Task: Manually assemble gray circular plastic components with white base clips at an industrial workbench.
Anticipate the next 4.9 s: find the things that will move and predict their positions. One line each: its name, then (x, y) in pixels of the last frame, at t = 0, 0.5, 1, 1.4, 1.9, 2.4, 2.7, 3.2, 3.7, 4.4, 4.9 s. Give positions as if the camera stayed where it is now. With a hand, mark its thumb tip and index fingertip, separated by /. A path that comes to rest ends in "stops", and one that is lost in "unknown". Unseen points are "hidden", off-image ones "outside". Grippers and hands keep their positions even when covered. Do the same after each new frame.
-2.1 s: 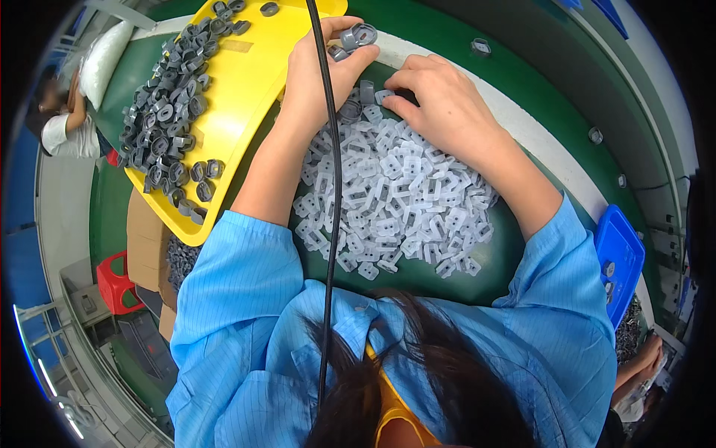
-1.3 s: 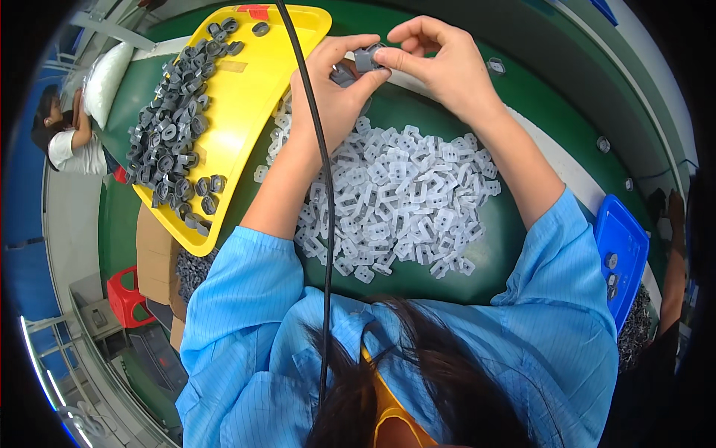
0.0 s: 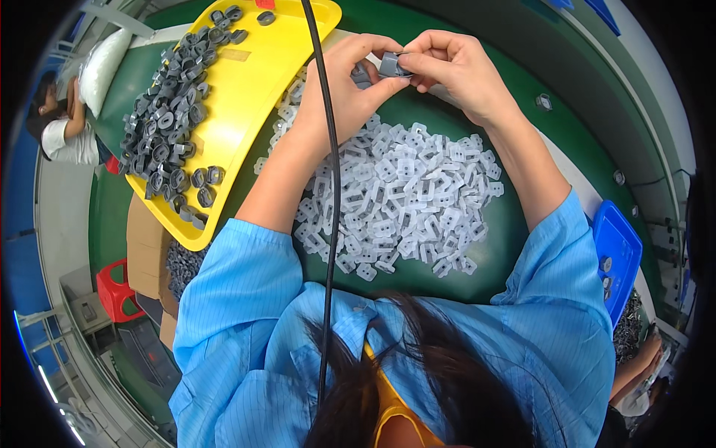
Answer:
gray circular plastic component: (394, 65) (465, 50) (536, 90) stops
gray circular plastic component: (361, 75) (367, 42) (368, 53) (366, 50) (368, 52) (384, 55) (384, 62) (406, 73) (477, 38) (558, 99) (558, 99)
gray circular plastic component: hidden (328, 58) (337, 62) (337, 60) (340, 65) (357, 70) (365, 74) (363, 78) (352, 58) (362, 55) (390, 49)
gray circular plastic component: hidden hidden hidden hidden hidden hidden hidden hidden hidden (338, 61) (363, 60)
white base clip: hidden hidden (413, 118) (406, 101) (407, 94) (388, 50) (390, 60) (402, 74) hidden hidden hidden
white base clip: hidden hidden hidden hidden hidden hidden hidden hidden (404, 101) (402, 86) (396, 45)
left hand: (402, 84)/(398, 50) (367, 50)/(360, 29) (377, 59)/(371, 34) (374, 62)/(370, 35) (382, 67)/(377, 41) (395, 72)/(380, 44) (400, 77)/(390, 47) (401, 90)/(404, 55) (373, 62)/(365, 41) (372, 56)/(370, 38) (395, 68)/(386, 39)
right hand: (401, 65)/(402, 63) (466, 44)/(470, 37) (409, 105)/(414, 110) (421, 92)/(415, 80) (407, 93)/(409, 84) (399, 52)/(399, 49) (396, 63)/(404, 55) (403, 77)/(404, 73) (474, 35)/(481, 27) (412, 82)/(417, 78) (410, 39)/(408, 40)

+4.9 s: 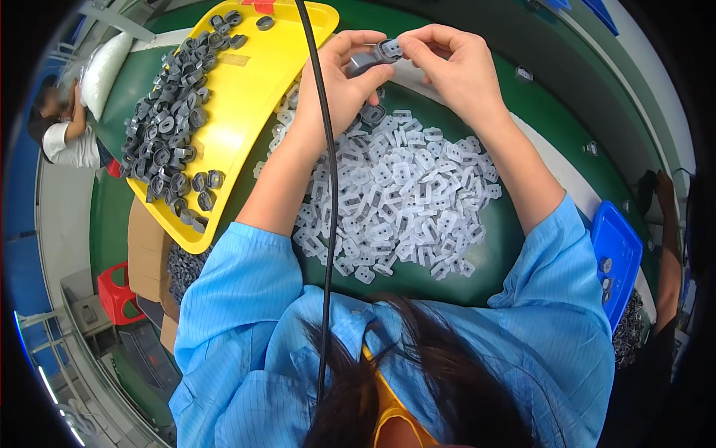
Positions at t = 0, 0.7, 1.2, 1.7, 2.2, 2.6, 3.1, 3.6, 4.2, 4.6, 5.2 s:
gray circular plastic component: (386, 53) (403, 70) (447, 44) (594, 173) stops
gray circular plastic component: (359, 64) (372, 76) (368, 82) (365, 87) (380, 81) (384, 71) (381, 70) (384, 61) (401, 76) (405, 63) (522, 87)
white base clip: (392, 48) (398, 70) hidden hidden hidden hidden hidden hidden hidden hidden hidden
white base clip: hidden hidden (401, 116) (401, 110) (414, 88) (388, 68) (386, 66) (391, 59) (404, 75) (404, 59) hidden
left hand: (391, 72)/(382, 43) (395, 84)/(395, 52) (365, 70)/(357, 63) (374, 89)/(369, 71) (386, 90)/(370, 69) (388, 82)/(383, 51) (392, 79)/(384, 48) (399, 80)/(385, 47) (403, 93)/(406, 58) (385, 80)/(388, 56) (369, 100)/(359, 77)
right hand: (406, 42)/(404, 44) (400, 66)/(399, 67) (448, 44)/(450, 37) (407, 111)/(398, 97) (418, 98)/(417, 88) (400, 65)/(395, 65) (394, 67)/(400, 65) (399, 59)/(404, 54) (408, 78)/(407, 75) (412, 62)/(407, 52) (403, 115)/(414, 105)

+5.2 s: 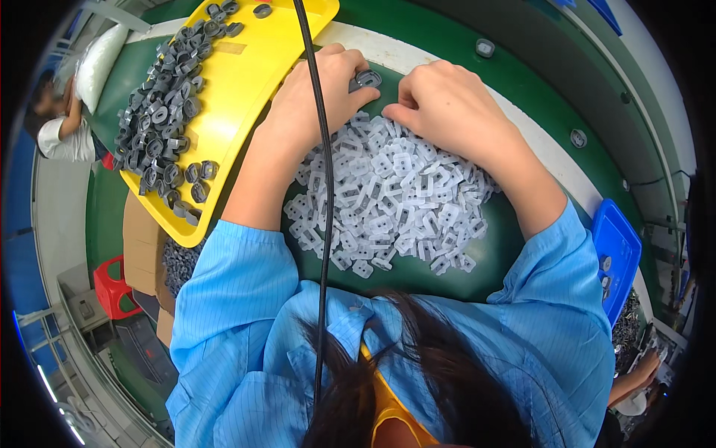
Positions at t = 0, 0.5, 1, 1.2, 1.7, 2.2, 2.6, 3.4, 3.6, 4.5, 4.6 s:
gray circular plastic component: (367, 80) (379, 58) (386, 58) (392, 63) (397, 66) (401, 66) (400, 67) (473, 30) (520, 62) stops
gray circular plastic component: hidden (359, 71) (369, 70) (367, 74) (375, 78) (383, 78) (372, 76) (370, 59) (376, 66) (377, 52) (379, 55)
white base clip: hidden (383, 97) (392, 55) (394, 60) (401, 64) (400, 65) (400, 65) hidden hidden hidden hidden
white base clip: hidden hidden hidden hidden hidden hidden hidden hidden (434, 123) (381, 48) (379, 53)
left hand: (368, 89)/(358, 66) (382, 74)/(368, 45) (397, 74)/(382, 44) (399, 80)/(388, 48) (412, 84)/(397, 53) (416, 83)/(407, 53) (406, 82)/(401, 48) (378, 74)/(373, 43) (383, 80)/(383, 50) (387, 68)/(370, 39) (388, 69)/(374, 42)
right hand: (404, 105)/(414, 95) (391, 93)/(397, 88) (395, 61)/(401, 56) (399, 59)/(394, 52) (405, 61)/(400, 56) (407, 61)/(401, 64) (407, 60)/(398, 57) (465, 36)/(468, 24) (451, 113)/(437, 105) (389, 51)/(392, 50) (390, 56)/(398, 56)

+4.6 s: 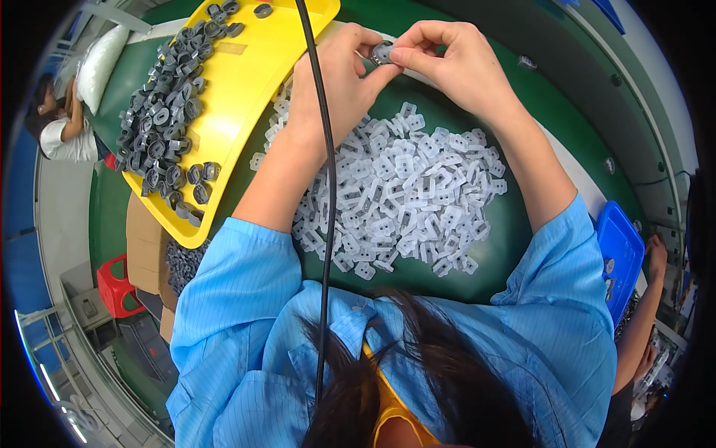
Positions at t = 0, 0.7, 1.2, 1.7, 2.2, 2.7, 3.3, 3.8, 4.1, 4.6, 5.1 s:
gray circular plastic component: (381, 54) (399, 61) (387, 49) (389, 52) (386, 50) (410, 73) (442, 39) (610, 147) stops
gray circular plastic component: hidden hidden hidden hidden hidden hidden (378, 95) (370, 85) (367, 39) (389, 37) (405, 42)
gray circular plastic component: hidden hidden hidden hidden hidden hidden hidden (345, 84) (344, 51) (362, 54) (379, 59)
white base clip: (383, 52) (400, 61) (392, 48) (392, 51) (393, 50) (408, 74) (439, 39) hidden hidden hidden hidden
white base clip: hidden hidden hidden hidden hidden hidden hidden (403, 111) (405, 85) (404, 39) (409, 41)
left hand: (391, 68)/(377, 40) (411, 81)/(399, 52) (402, 67)/(383, 41) (404, 68)/(385, 41) (405, 67)/(387, 42) (412, 95)/(405, 60) (381, 94)/(404, 52) (368, 91)/(368, 71) (377, 51)/(367, 40) (385, 51)/(386, 29) (395, 62)/(398, 27)
right hand: (394, 55)/(402, 54) (404, 59)/(403, 62) (403, 53)/(409, 43) (403, 51)/(408, 48) (403, 49)/(405, 49) (415, 75)/(409, 71) (442, 36)/(444, 37) (416, 107)/(398, 92) (413, 90)/(402, 71) (415, 48)/(409, 37) (412, 42)/(408, 42)

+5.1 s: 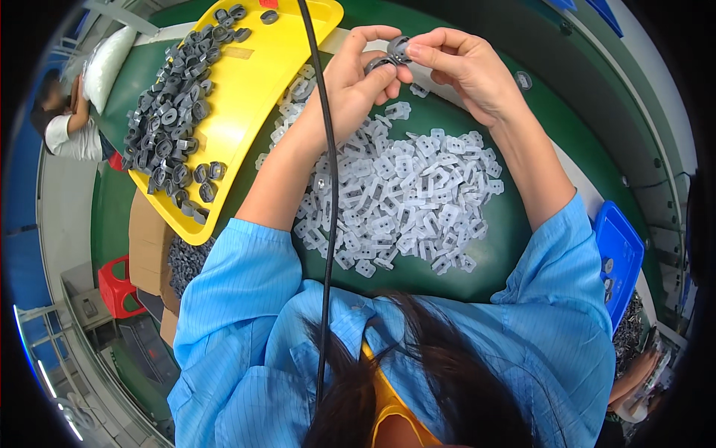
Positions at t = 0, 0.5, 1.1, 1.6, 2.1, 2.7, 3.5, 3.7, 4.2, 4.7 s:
gray circular plastic component: (401, 50) (411, 71) (471, 39) (576, 111) stops
gray circular plastic component: (378, 66) (375, 68) (369, 60) (384, 72) (387, 68) (409, 86) (477, 42) (456, 42) (472, 50) (567, 104)
gray circular plastic component: hidden hidden hidden hidden hidden hidden hidden (230, 19) (260, 57) (365, 39)
white base clip: (406, 49) (412, 70) hidden hidden hidden hidden hidden hidden hidden hidden
white base clip: (420, 90) (420, 90) (420, 90) (412, 85) (398, 67) (412, 85) hidden hidden hidden hidden
white base clip: (398, 111) (398, 111) (398, 111) (398, 111) (398, 111) (398, 111) (398, 111) (398, 111) (398, 111) (406, 97)
left hand: (393, 69)/(397, 36) (393, 71)/(392, 54) (367, 47)/(367, 42) (396, 87)/(382, 56) (406, 81)/(397, 54) (419, 101)/(428, 71) (227, 16)/(227, 3) (234, 22)/(230, 8) (267, 63)/(265, 50) (374, 38)/(371, 27)
right hand: (409, 50)/(406, 50) (416, 70)/(408, 63) (471, 33)/(476, 24) (422, 88)/(437, 86) (402, 72)/(407, 68) (421, 81)/(414, 78) (471, 40)/(471, 34) (457, 48)/(452, 39) (465, 47)/(464, 33) (408, 99)/(397, 83)

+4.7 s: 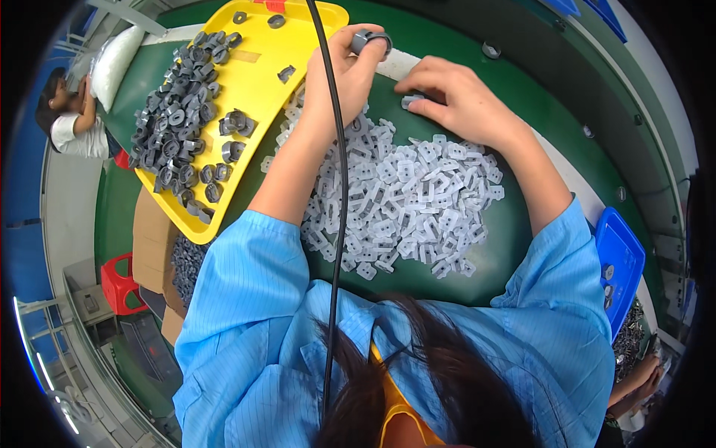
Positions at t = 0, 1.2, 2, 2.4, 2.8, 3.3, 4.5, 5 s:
gray circular plastic component: (373, 44) (398, 62) (413, 71) (406, 67) (402, 65) (412, 77) (400, 68) (415, 82)
white base clip: (412, 102) (410, 61) (421, 71) (415, 64) (409, 59) (422, 76) (408, 57) (427, 81)
left hand: (382, 43)/(379, 32) (415, 79)/(403, 48) (417, 86)/(418, 54) (412, 84)/(403, 56) (415, 78)/(400, 54) (415, 93)/(412, 60) (415, 77)/(396, 55) (417, 99)/(419, 68)
right hand: (414, 103)/(403, 88) (416, 63)/(422, 59) (424, 68)/(419, 61) (427, 61)/(422, 55) (423, 59)/(424, 54) (423, 74)/(418, 71) (413, 61)/(415, 56) (427, 83)/(425, 80)

